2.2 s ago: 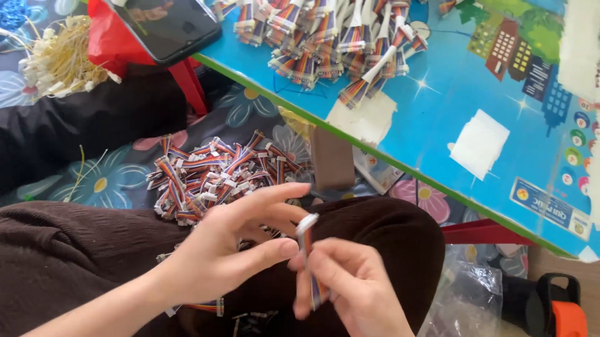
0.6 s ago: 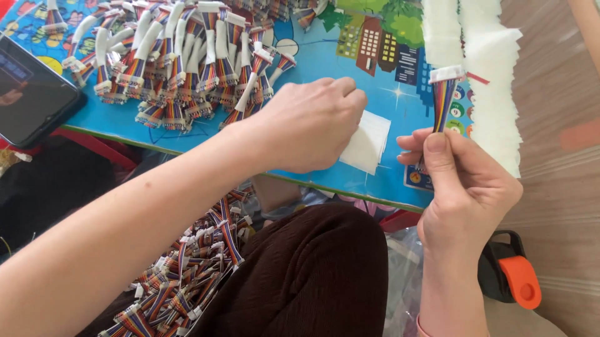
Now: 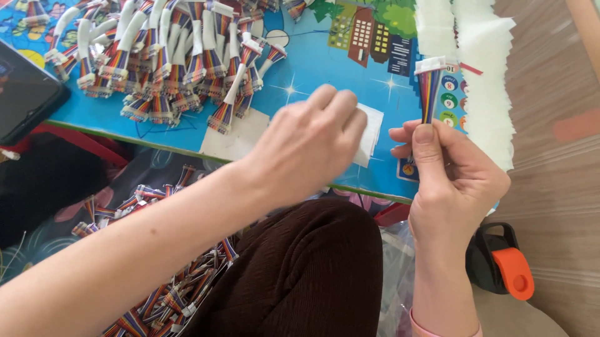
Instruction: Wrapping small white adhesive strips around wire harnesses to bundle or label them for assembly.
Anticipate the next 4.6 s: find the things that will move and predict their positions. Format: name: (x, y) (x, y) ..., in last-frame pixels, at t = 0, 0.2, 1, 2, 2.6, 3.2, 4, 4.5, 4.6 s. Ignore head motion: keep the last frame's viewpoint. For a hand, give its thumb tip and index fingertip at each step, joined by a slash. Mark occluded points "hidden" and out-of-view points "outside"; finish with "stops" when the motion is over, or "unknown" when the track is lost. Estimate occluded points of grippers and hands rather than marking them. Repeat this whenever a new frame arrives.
multicolored wire harness: (427, 112) (417, 113) (288, 209) (257, 233) (241, 267) (235, 273) (235, 294) (179, 137) (136, 0)
white adhesive strip: (368, 134) (374, 206) (273, 237) (270, 232) (258, 252) (251, 267) (250, 290) (198, 136) (152, 2)
left hand: (346, 134)/(347, 132) (349, 217)/(346, 208) (259, 250)/(255, 259) (251, 204)/(250, 239) (219, 283)/(215, 289) (209, 289)/(201, 289) (220, 295)/(200, 299) (174, 118)/(184, 136) (146, 19)/(126, 63)
right hand: (418, 129)/(410, 126) (410, 132)/(399, 127) (291, 239)/(285, 215) (273, 263)/(277, 251) (256, 283)/(263, 274) (260, 286)/(257, 267) (261, 295)/(252, 287) (255, 263)/(244, 221) (251, 259)/(245, 220)

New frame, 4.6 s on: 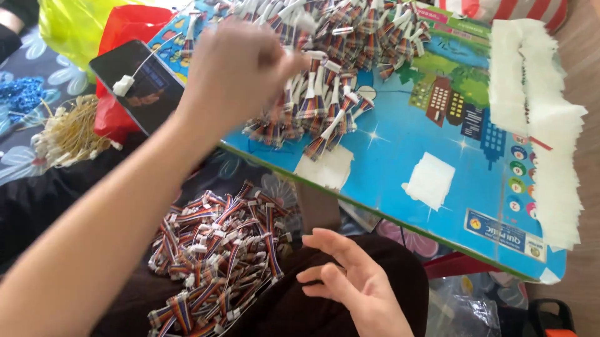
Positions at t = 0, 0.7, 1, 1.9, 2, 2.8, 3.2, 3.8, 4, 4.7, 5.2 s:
multicolored wire harness: hidden (242, 264) (287, 294) (448, 224) (544, 200) (547, 175) (542, 172) (535, 169) (477, 208) (369, 236) (359, 234)
white adhesive strip: hidden (441, 177) (441, 177) (441, 177) (441, 177) (441, 177) (446, 188) (436, 205) (404, 222) (358, 248) (348, 237)
left hand: (303, 64)/(278, 91) (250, 250)/(242, 249) (279, 274)/(289, 264) (385, 234)/(397, 223) (418, 179)/(426, 175) (460, 177)/(458, 172) (466, 174)/(457, 171) (426, 206)/(431, 202) (400, 221)/(386, 213) (367, 254)/(353, 261) (367, 242)/(353, 254)
right hand: (328, 266)/(320, 231) (302, 267)/(295, 244) (297, 280)/(271, 289) (434, 262)/(426, 279) (513, 219)/(509, 219) (535, 192)/(539, 179) (531, 192)/(535, 178) (521, 187)/(516, 178) (476, 227)/(468, 210) (366, 264)/(362, 242) (366, 272)/(366, 257)

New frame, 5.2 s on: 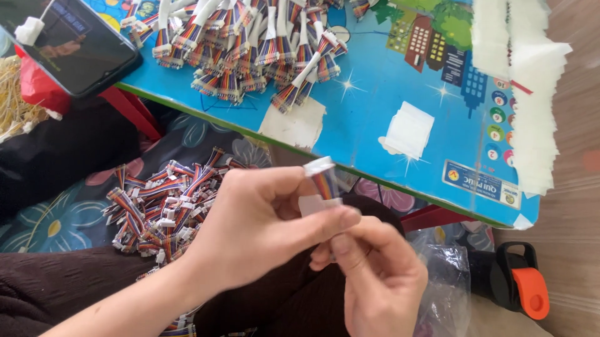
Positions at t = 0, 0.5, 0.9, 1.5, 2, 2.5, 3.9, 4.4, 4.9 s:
multicolored wire harness: (331, 204) (308, 244) (317, 251) (298, 254) (289, 251) (258, 130) hidden hidden hidden
white adhesive strip: (320, 208) (311, 228) (314, 247) (295, 254) (286, 250) (253, 129) hidden hidden hidden
multicolored wire harness: hidden hidden hidden hidden hidden hidden (389, 203) (515, 137) (508, 136)
left hand: (338, 213)/(324, 226) (296, 261)/(314, 246) (298, 266)/(298, 259) (283, 264)/(289, 252) (281, 254)/(273, 250) (258, 109)/(249, 123) (365, 226)/(379, 217) (427, 116)/(412, 111) (426, 116)/(411, 115)
right hand: (339, 244)/(340, 229) (319, 258)/(327, 253) (325, 265)/(321, 236) (312, 265)/(308, 255) (294, 259)/(293, 241) (281, 219)/(273, 206) (392, 245)/(379, 261) (504, 154)/(505, 143) (496, 149)/(495, 139)

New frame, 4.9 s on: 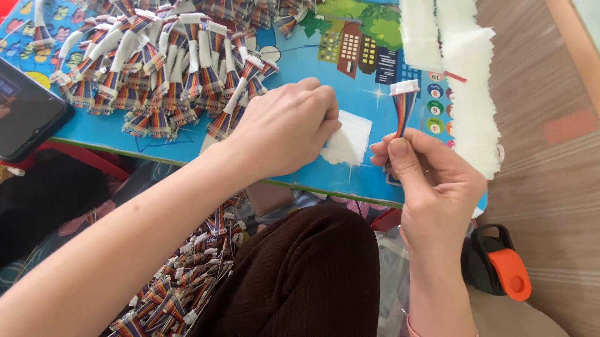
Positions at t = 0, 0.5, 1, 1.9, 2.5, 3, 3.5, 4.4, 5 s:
multicolored wire harness: (400, 129) (397, 126) (395, 123) (313, 201) (262, 221) (237, 260) (233, 277) (210, 281) (220, 278)
white adhesive strip: (349, 137) (349, 137) (338, 131) (286, 225) (273, 224) (268, 235) (262, 264) (244, 272) (253, 270)
left hand: (333, 120)/(320, 120) (325, 117)/(317, 115) (333, 130)/(330, 113) (251, 251)/(251, 259) (253, 245)/(228, 263) (197, 281)/(232, 272) (203, 301)/(205, 298) (203, 293)/(194, 283) (197, 285)/(192, 263)
right hand: (391, 145)/(392, 134) (389, 143)/(387, 133) (389, 140)/(388, 131) (315, 234)/(308, 215) (276, 259)/(270, 236) (260, 274)/(268, 268) (255, 285)/(247, 256) (241, 288)/(231, 280) (242, 279)/(228, 271)

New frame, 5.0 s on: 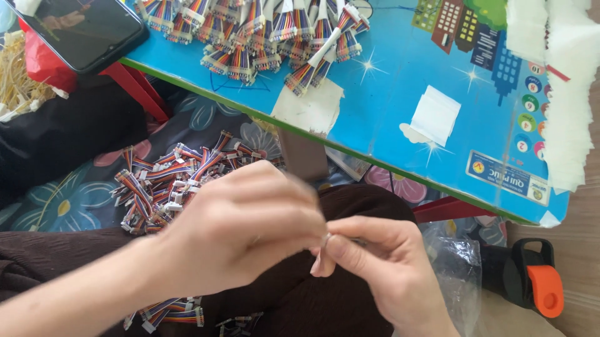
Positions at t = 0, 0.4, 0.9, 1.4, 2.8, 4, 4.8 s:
multicolored wire harness: (323, 241) (303, 121) hidden hidden hidden hidden hidden
white adhesive strip: (323, 241) (303, 121) hidden hidden hidden hidden hidden
multicolored wire harness: hidden hidden hidden hidden (273, 283) (563, 129) (555, 132)
left hand: (313, 242)/(316, 219) (303, 118)/(306, 121) outside (219, 207)/(219, 199) (275, 287)/(279, 288) (452, 94)/(449, 91) (459, 99)/(440, 96)
right hand: (333, 246)/(318, 236) (329, 227)/(315, 198) (334, 209)/(322, 192) (313, 216)/(304, 199) (288, 296)/(271, 301) (549, 152)/(559, 138) (546, 148)/(543, 138)

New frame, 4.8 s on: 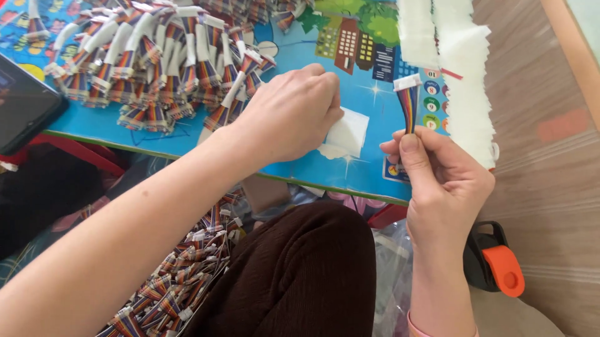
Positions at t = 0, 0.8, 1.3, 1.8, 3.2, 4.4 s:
multicolored wire harness: (409, 124) (403, 122) (330, 198) (283, 214) (216, 279) (208, 295)
white adhesive strip: (348, 131) (364, 178) (285, 220) (270, 244) (245, 261) (234, 287)
left hand: (337, 108)/(321, 109) (344, 182)/(346, 173) (281, 265)/(266, 165) (259, 250)/(244, 261) (196, 296)/(180, 305) (184, 305)/(178, 305)
right hand: (406, 140)/(403, 131) (399, 141)/(397, 130) (344, 225)/(325, 213) (289, 242)/(287, 219) (239, 294)/(247, 290) (233, 299)/(217, 290)

